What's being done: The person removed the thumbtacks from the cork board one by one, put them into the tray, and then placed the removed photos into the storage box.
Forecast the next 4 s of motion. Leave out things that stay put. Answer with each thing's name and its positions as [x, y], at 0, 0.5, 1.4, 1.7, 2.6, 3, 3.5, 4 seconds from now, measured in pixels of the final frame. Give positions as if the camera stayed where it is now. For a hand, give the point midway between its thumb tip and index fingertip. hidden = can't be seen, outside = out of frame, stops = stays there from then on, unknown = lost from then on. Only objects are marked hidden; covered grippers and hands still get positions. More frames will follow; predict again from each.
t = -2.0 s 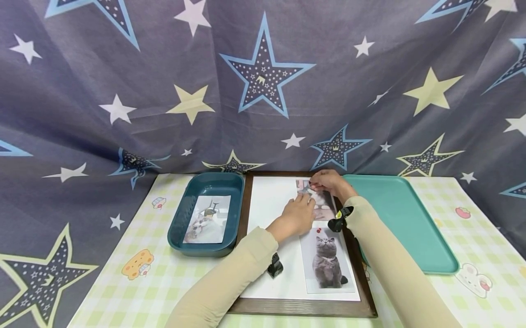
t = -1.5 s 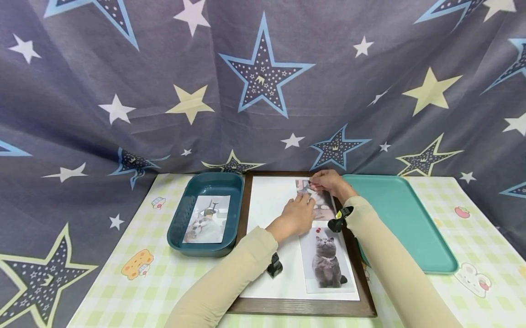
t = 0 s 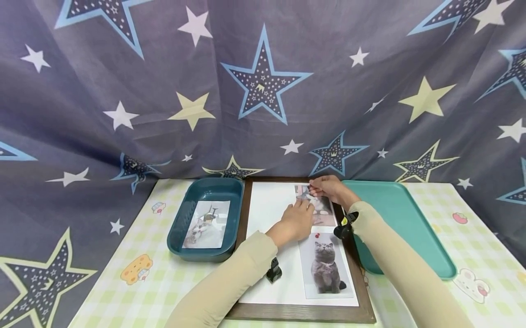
red thumbtack: [311, 188] [313, 185] [348, 178] [356, 181] [365, 192] [363, 195] [359, 195] [358, 196]
right hand: [301, 184] [305, 180] [338, 177] [346, 178] [357, 187] [356, 190] [351, 194] [350, 194]

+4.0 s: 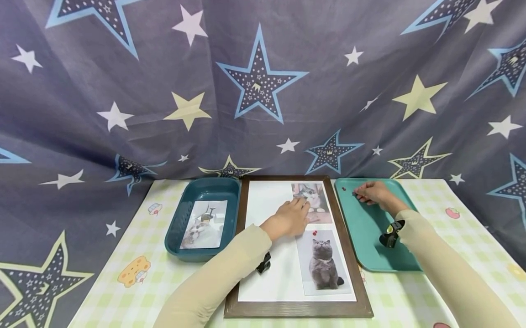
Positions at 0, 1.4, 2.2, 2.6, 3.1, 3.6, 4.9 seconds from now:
right hand: [346, 191] [346, 193] [346, 190] [337, 185] [315, 182] stops

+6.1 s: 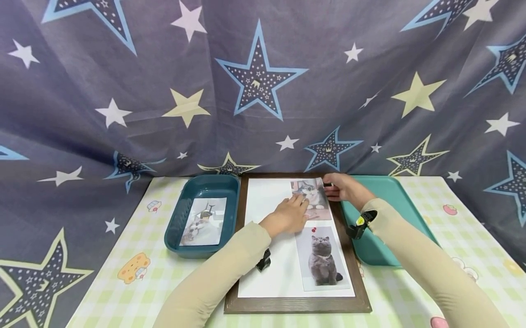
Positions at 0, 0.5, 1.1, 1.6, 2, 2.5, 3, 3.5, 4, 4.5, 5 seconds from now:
pinkish photo of a gray-and-white cat: [311, 200] [311, 198] [311, 199] [311, 199] [311, 198] [311, 198] [311, 198] [311, 198] [310, 197] [308, 192] [299, 186]
left hand: [301, 206] [301, 206] [301, 206] [301, 207] [301, 206] [301, 206] [301, 204] [293, 195] [247, 175] [197, 179] [178, 188]
right hand: [316, 182] [318, 183] [318, 187] [316, 189] [316, 189] [314, 191] [315, 192] [316, 191] [317, 190] [312, 182] [306, 176]

